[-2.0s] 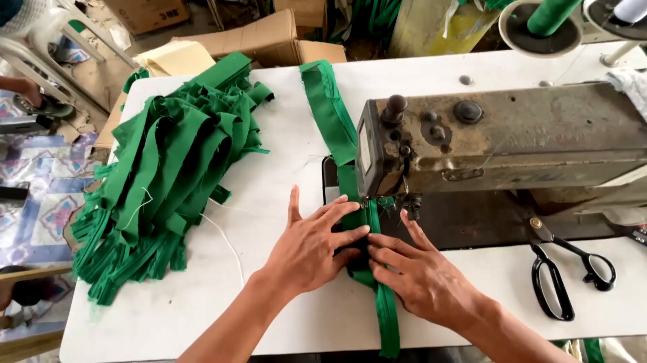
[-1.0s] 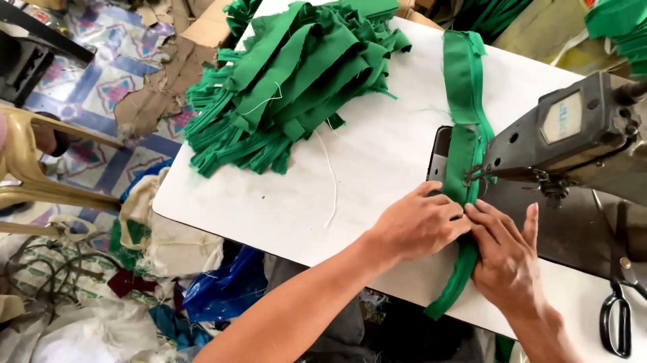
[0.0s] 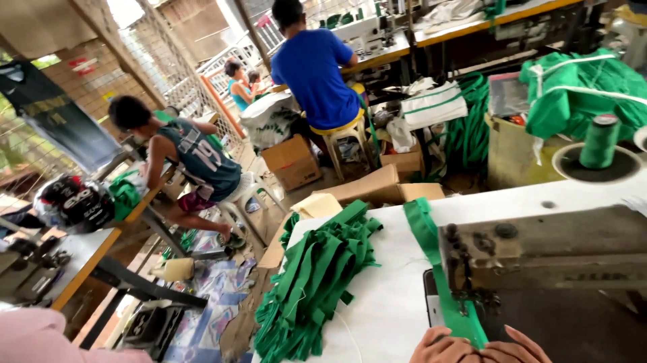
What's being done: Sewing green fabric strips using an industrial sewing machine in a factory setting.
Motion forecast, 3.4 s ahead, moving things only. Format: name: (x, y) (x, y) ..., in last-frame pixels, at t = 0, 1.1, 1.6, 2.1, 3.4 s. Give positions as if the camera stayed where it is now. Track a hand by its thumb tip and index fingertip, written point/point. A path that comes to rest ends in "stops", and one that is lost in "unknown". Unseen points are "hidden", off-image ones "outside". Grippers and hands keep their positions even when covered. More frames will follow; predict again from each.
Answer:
green fabric strip with zipper: (469, 333) (471, 342) (469, 338) (464, 319) (450, 295)
left hand: (489, 357)/outside outside (461, 359)/(467, 352) (456, 337)/(463, 330) (430, 313)/(450, 304)
right hand: outside/(476, 357) outside outside outside/(470, 342) (492, 353)/(471, 329)

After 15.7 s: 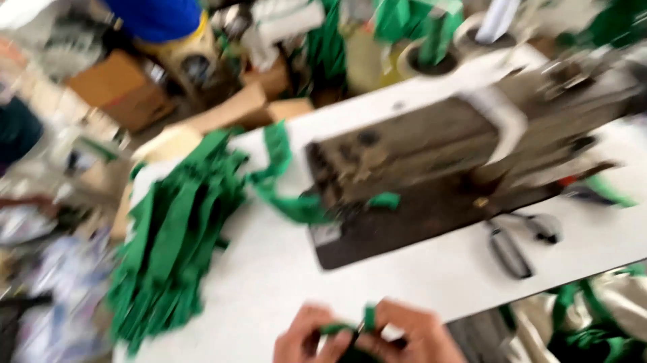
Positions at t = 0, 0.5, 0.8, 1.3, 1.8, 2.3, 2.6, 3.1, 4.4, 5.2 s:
green fabric strip with zipper: (352, 338) (356, 333) (352, 332) (348, 326) (358, 333) (355, 341) (353, 342) (337, 352) (299, 272) (294, 273)
left hand: (347, 331)/(341, 336) (343, 314)/(347, 302) (350, 322)/(342, 303) (357, 321)/(354, 317) (350, 331)/(343, 330) (351, 324)/(347, 319) (351, 330)/(351, 334) (326, 337)/outside (361, 298)/(346, 246) (358, 298)/(342, 248)
right hand: (357, 332)/(377, 338) (363, 324)/(367, 324) (357, 335)/(358, 309) (366, 309)/(360, 321) (375, 324)/(373, 323) (366, 328)/(362, 325) (366, 336)/(366, 334) (354, 352)/(359, 360) (351, 242)/(356, 234) (346, 241)/(351, 234)

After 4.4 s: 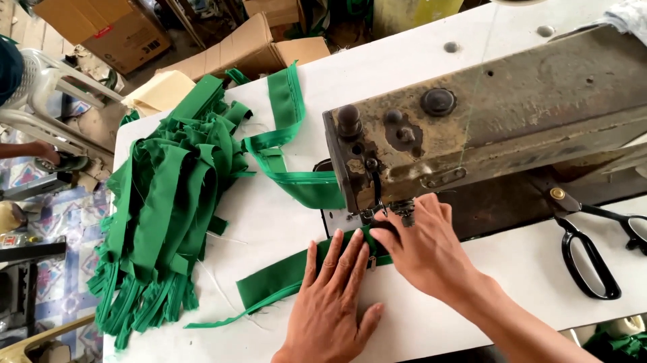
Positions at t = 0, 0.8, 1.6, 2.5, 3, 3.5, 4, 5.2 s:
green fabric strip with zipper: (308, 268) (302, 268) (298, 255) (294, 249) (293, 248) (292, 246) (270, 243) (282, 251)
left hand: (386, 306)/(370, 243) (383, 309)/(365, 246) (380, 291)/(361, 229) (378, 284)/(360, 226) (379, 284)/(360, 225) (375, 270)/(359, 221) (344, 220)/(339, 229) (344, 262)/(351, 228)
right hand: (375, 232)/(380, 220) (368, 231)/(375, 220) (378, 264)/(369, 232) unknown

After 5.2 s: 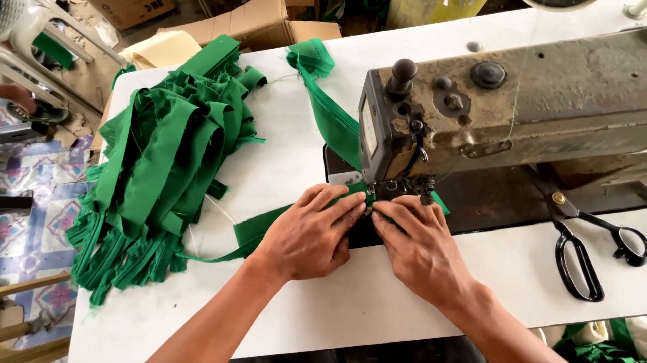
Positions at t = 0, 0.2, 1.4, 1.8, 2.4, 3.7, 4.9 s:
green fabric strip with zipper: (288, 220) (288, 221) (288, 220) (286, 219) (298, 211) (377, 263) (376, 259)
left hand: (351, 238)/(361, 205) (350, 241)/(362, 201) (360, 235)/(364, 191) (357, 230)/(362, 193) (287, 228)/(287, 226) (361, 239)/(374, 213) (362, 243)/(372, 226)
right hand: (383, 228)/(377, 218) (377, 233)/(371, 215) (504, 269)/(514, 247) unknown

